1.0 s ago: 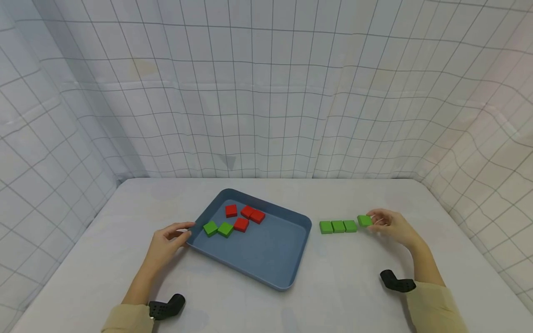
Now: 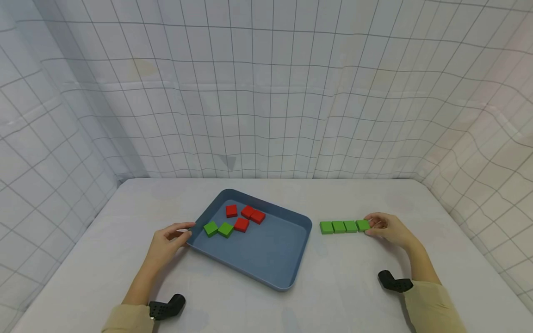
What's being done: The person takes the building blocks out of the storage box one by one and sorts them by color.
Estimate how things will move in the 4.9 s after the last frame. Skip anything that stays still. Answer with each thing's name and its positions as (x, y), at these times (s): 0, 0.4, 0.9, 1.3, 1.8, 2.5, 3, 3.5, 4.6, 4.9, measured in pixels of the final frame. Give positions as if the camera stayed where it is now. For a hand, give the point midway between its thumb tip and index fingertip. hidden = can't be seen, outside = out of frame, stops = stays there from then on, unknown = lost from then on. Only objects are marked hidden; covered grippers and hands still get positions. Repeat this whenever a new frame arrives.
right hand: (355, 225) (355, 226) (357, 221) (343, 207) (299, 205) (256, 215) (237, 223) (229, 229) (220, 219) (218, 223)

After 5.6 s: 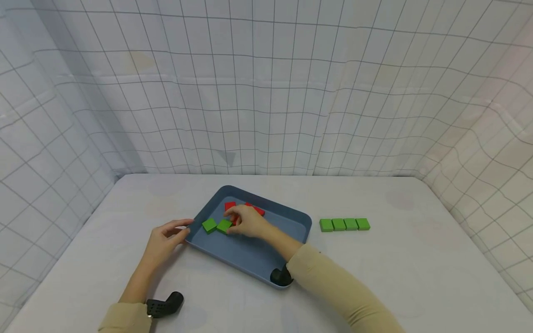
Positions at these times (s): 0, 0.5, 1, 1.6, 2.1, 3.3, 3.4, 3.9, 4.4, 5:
green square block: (224, 226) (224, 225) (224, 226) (222, 226) (224, 216) (277, 207) (282, 207) (309, 207) (339, 203) (370, 209)
right hand: (217, 224) (216, 226) (215, 228) (216, 224) (219, 217) (270, 208) (275, 208) (303, 208) (334, 205) (363, 210)

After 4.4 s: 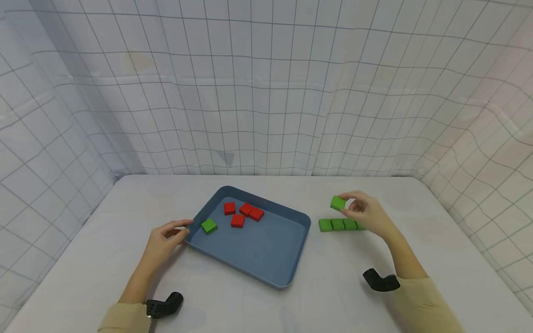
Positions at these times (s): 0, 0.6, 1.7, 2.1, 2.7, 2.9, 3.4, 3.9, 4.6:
green square block: (338, 203) (369, 209) (376, 224) (375, 224) (374, 223) (374, 223) (374, 223) (374, 223) hidden
right hand: (332, 205) (362, 210) (369, 224) (367, 224) (365, 223) (366, 223) (366, 222) (358, 209) (312, 188)

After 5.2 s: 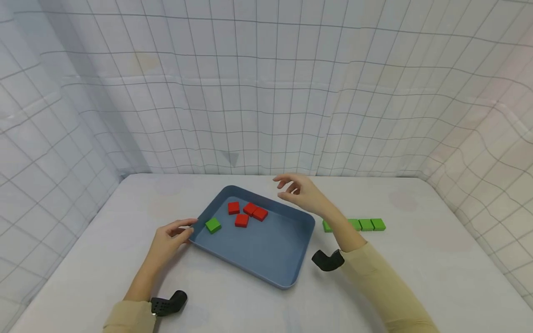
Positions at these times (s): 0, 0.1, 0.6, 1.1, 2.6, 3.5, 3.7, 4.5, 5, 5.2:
green square block: (213, 225) (213, 225) (213, 225) (213, 225) (213, 224) (214, 221) (214, 214) (236, 192) (257, 189) (265, 190)
right hand: (268, 188) (260, 189) (229, 198) (214, 207) (207, 223) (209, 220) (208, 214) (231, 194) (253, 191) (260, 192)

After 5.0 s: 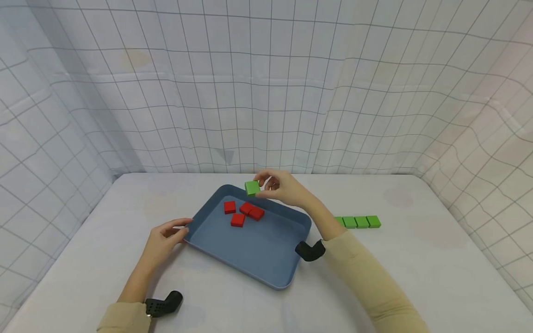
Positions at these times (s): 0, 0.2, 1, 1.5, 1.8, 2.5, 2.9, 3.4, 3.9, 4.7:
green square block: (252, 188) (260, 188) (293, 197) (315, 200) (330, 203) (364, 206) (381, 210) (388, 218) (386, 221) (385, 220)
right hand: (248, 190) (255, 191) (288, 199) (309, 203) (325, 205) (359, 207) (374, 212) (384, 220) (381, 221) (379, 219)

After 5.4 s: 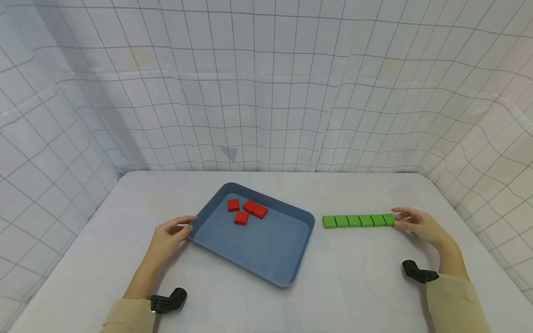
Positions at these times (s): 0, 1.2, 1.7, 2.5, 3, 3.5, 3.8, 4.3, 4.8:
right hand: (385, 216) (334, 192) (302, 187) (257, 190) (241, 198) (242, 203) (248, 205) (252, 209) (253, 212)

